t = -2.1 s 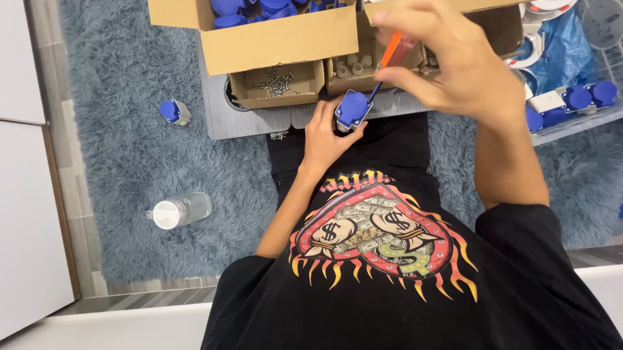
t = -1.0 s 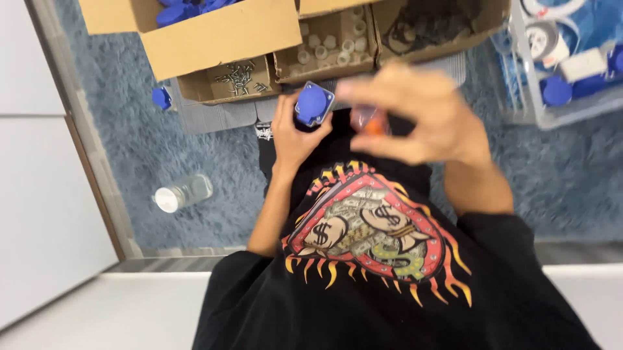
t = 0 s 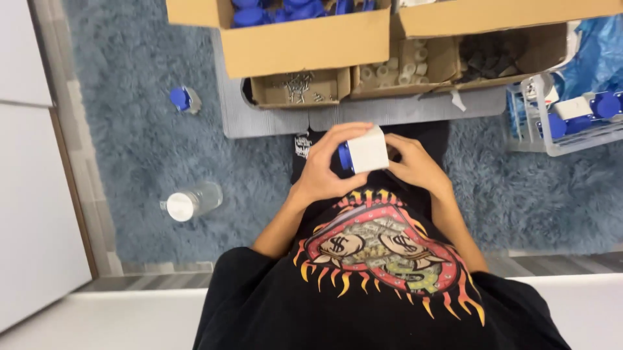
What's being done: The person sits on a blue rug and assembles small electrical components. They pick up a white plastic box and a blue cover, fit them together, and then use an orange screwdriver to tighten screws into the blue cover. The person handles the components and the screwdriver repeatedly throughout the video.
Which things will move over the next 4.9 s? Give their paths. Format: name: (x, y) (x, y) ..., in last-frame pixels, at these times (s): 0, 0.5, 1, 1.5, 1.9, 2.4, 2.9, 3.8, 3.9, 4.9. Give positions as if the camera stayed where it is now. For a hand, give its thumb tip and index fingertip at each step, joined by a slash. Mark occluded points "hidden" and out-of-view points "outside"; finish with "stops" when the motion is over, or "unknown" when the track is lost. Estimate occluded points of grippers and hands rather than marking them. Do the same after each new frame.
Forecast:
assembled blue and white socket: (363, 153) (390, 153) (380, 163) (386, 161) (379, 156) (386, 158) (379, 158) stops
left hand: (372, 171)/(366, 133) (385, 174)/(401, 142) (381, 197)/(371, 132) (387, 182)/(389, 146) (383, 180)/(374, 130) (388, 184)/(384, 140) (381, 170)/(376, 134) (378, 168)/(371, 130) (381, 170)/(371, 127) (386, 177)/(374, 135)
right hand: (374, 162)/(372, 144) (413, 144)/(395, 120) (390, 173)/(387, 131) (401, 164)/(389, 130) (383, 180)/(390, 129) (389, 167)/(392, 128) (383, 181)/(392, 133) (385, 171)/(381, 148) (384, 176)/(385, 142) (386, 171)/(383, 116)

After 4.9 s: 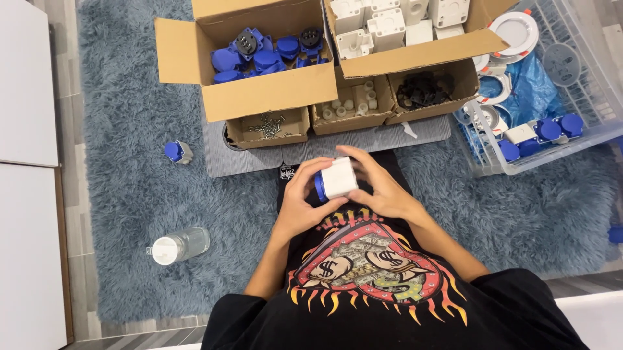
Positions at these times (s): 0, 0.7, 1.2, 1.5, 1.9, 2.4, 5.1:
assembled blue and white socket: (336, 181) (338, 181) (339, 178) (333, 182) (334, 178) (364, 182) (489, 133)
blue socket cover with black insert: (247, 44) (247, 44) (247, 44) (247, 44) (247, 44) (247, 44) (267, 63)
left hand: (345, 199)/(330, 163) (337, 193)/(327, 160) (344, 199)/(330, 166) (339, 196)/(323, 157) (340, 191)/(327, 162) (347, 203)/(338, 167) (290, 62)/(266, 62)
right hand: (343, 193)/(339, 148) (353, 194)/(337, 178) (349, 179)/(343, 149) (340, 199)/(335, 163) (350, 192)/(335, 165) (372, 196)/(366, 161) (400, 96)/(401, 88)

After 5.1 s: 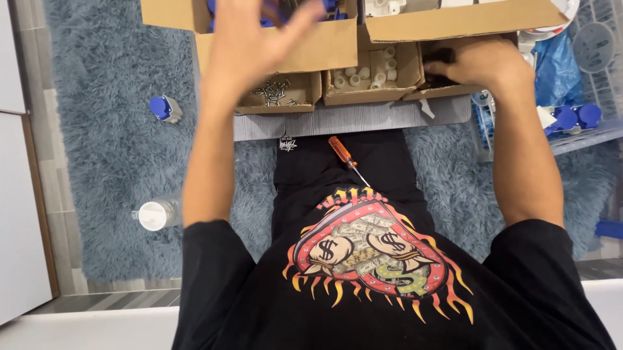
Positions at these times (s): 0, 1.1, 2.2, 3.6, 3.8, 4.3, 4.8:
blue socket cover with black insert: (279, 10) (346, 123) stops
black rubber gasket: hidden (427, 97) (350, 124) stops
left hand: (320, 10)/(290, 6) (360, 136)/(345, 114) (340, 131)/(343, 129) (342, 125)/(345, 125) (342, 127)/(344, 125) (340, 132)/(341, 130) (340, 135)/(342, 135)
right hand: (429, 66)/(429, 56) (454, 91)/(457, 92) (363, 129)/(363, 128) (362, 125)/(360, 123) (361, 128)/(360, 126) (361, 128)/(359, 130) (361, 131)/(355, 132)

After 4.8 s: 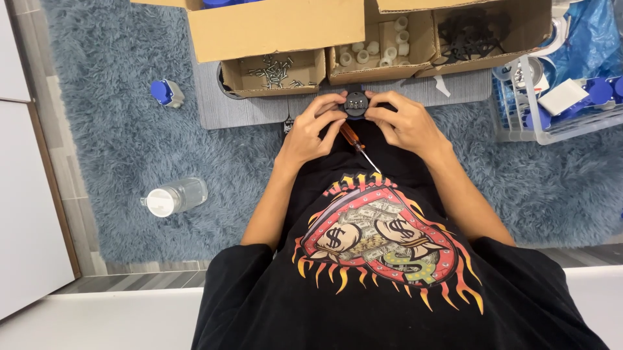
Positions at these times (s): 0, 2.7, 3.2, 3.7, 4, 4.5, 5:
blue socket cover with black insert: (356, 104) (331, 129) (329, 121) (327, 123) (351, 132) (363, 138) (362, 146)
black rubber gasket: (356, 103) (330, 131) (330, 122) (330, 123) hidden hidden hidden
white plastic box: hidden hidden (397, 115) (366, 125) (371, 128) (376, 130) (361, 125)
left hand: (345, 118)/(348, 118) (346, 141)/(325, 110) (338, 144)/(317, 108) (339, 146)/(315, 109) (355, 148)/(355, 115) (365, 152)/(373, 121) (363, 158)/(350, 94)

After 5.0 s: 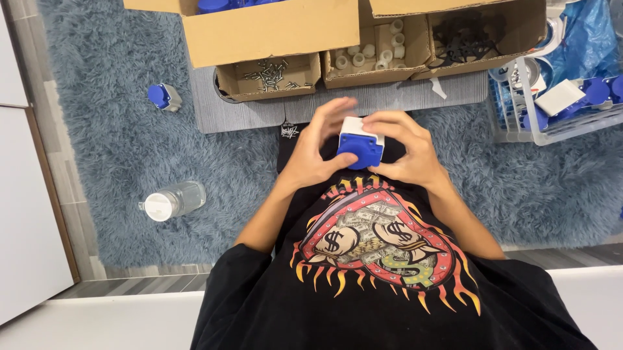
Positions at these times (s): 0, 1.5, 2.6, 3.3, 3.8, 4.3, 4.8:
blue socket cover with black insert: (360, 151) (338, 140) (330, 137) (334, 144) (349, 154) (360, 173) (356, 159)
white plastic box: (358, 130) (343, 122) (333, 118) (333, 123) (344, 132) (361, 151) (371, 157)
left hand: (361, 163)/(347, 100) (345, 141)/(338, 112) (336, 138)/(327, 102) (343, 149)/(325, 105) (361, 163)/(332, 112) (374, 170)/(370, 139) (371, 164)/(386, 169)
right hand: (361, 158)/(365, 126) (375, 34)/(377, 59) (362, 126)/(360, 114) (361, 127)/(360, 117) (369, 119)/(365, 121) (378, 112)/(366, 143) (366, 124)/(381, 154)

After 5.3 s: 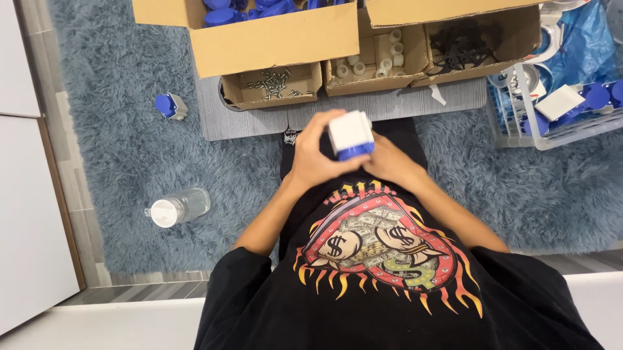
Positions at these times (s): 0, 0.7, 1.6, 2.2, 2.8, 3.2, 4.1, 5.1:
orange screwdriver: hidden hidden (422, 169) (408, 116) (561, 86) (506, 82) (343, 82) (374, 87)
blue socket cover with black insert: (354, 151) (353, 124) (348, 117) (350, 112) stops
white plastic box: (349, 130) (352, 111) stops
small metal screw: hidden hidden hidden hidden (387, 96) (347, 107) hidden (288, 69)
left hand: (367, 160)/(346, 115) (361, 123)/(339, 103) (362, 131)/(336, 101) (333, 140)/(312, 120) (474, 243)/(514, 245) (426, 272)/(480, 256) (381, 254)/(372, 242) (329, 154)/(333, 148)
right hand: (347, 162)/(354, 154) (338, 161)/(344, 150) (443, 172)/(435, 151) (466, 126)/(492, 97) outside (582, 84)/(591, 65) (349, 96)/(371, 83) (395, 95)/(420, 80)

